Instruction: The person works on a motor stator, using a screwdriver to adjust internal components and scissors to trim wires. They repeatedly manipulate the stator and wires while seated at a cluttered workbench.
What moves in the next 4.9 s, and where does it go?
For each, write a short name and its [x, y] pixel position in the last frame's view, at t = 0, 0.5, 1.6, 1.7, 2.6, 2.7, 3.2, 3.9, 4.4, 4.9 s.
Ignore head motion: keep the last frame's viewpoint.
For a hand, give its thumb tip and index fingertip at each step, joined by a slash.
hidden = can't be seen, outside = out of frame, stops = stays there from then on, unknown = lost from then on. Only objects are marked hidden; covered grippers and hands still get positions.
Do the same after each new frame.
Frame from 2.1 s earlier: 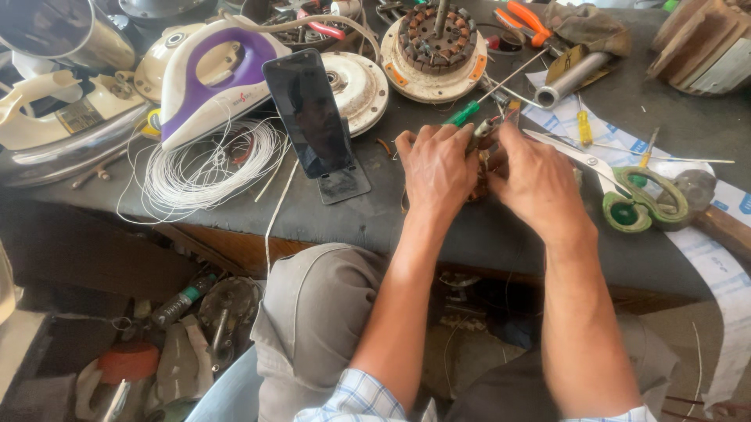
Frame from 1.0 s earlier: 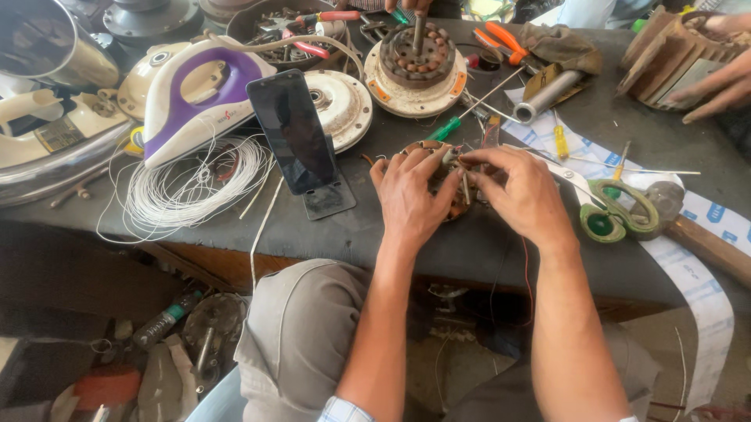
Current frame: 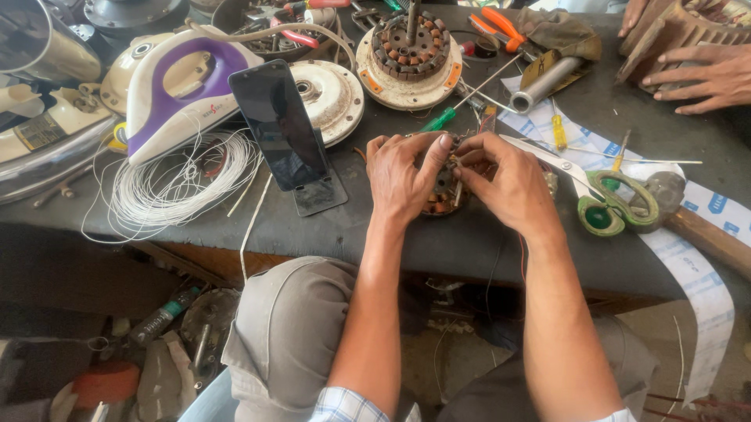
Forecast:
bundle of red and black wires: [486, 127] [486, 127] [489, 159] [489, 156] [498, 146] stops
left hand: [450, 137]/[445, 137] [440, 126]/[438, 134] [459, 154]/[447, 139] [454, 148]/[443, 137] [445, 180]/[422, 129] [446, 194]/[422, 133] [426, 191]/[428, 137] [416, 189]/[427, 146] stops
right hand: [458, 173]/[461, 149] [457, 171]/[460, 148] [496, 162]/[489, 149] [497, 164]/[493, 149] [456, 196]/[447, 179] [458, 197]/[441, 179] [453, 194]/[453, 168] [453, 196]/[453, 173] [446, 203]/[448, 181] [451, 200]/[449, 178]

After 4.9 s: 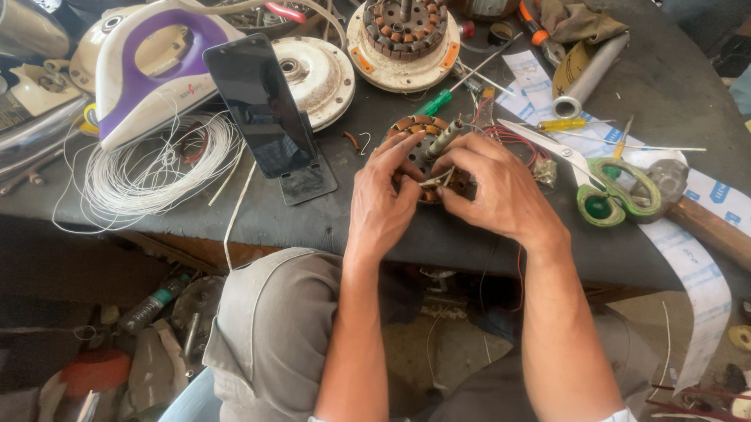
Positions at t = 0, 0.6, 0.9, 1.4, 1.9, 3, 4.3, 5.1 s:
copper-wound motor stator with blue rim: [426, 159] [423, 160] [422, 161] [422, 160] [420, 159] [422, 157] [432, 156] [436, 187]
left hand: [408, 179]/[418, 134] [413, 179]/[420, 130] [413, 180]/[421, 131] [415, 183]/[413, 132] [409, 180]/[415, 135] [420, 192]/[432, 129] [437, 182]/[399, 101] [386, 134]/[385, 107]
right hand: [445, 193]/[443, 169] [446, 193]/[446, 171] [448, 199]/[451, 180] [452, 199]/[454, 182] [460, 197]/[455, 179] [468, 191]/[466, 171] [463, 164]/[469, 120] [440, 144]/[452, 137]

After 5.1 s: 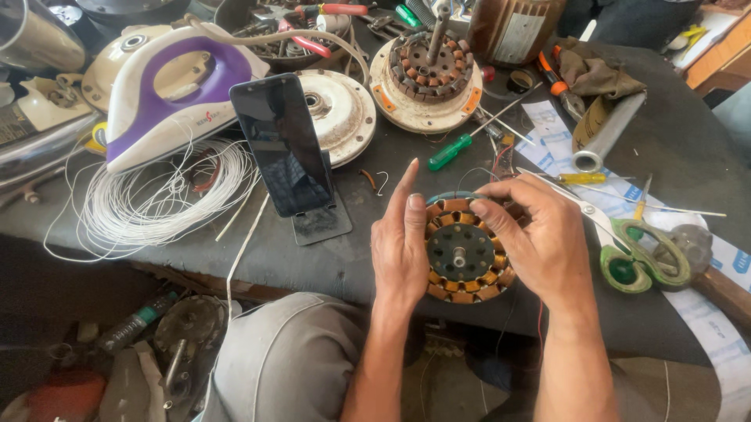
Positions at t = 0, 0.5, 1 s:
left hand: [416, 192]/[413, 159] [397, 204]/[405, 159] [395, 205]/[403, 154]

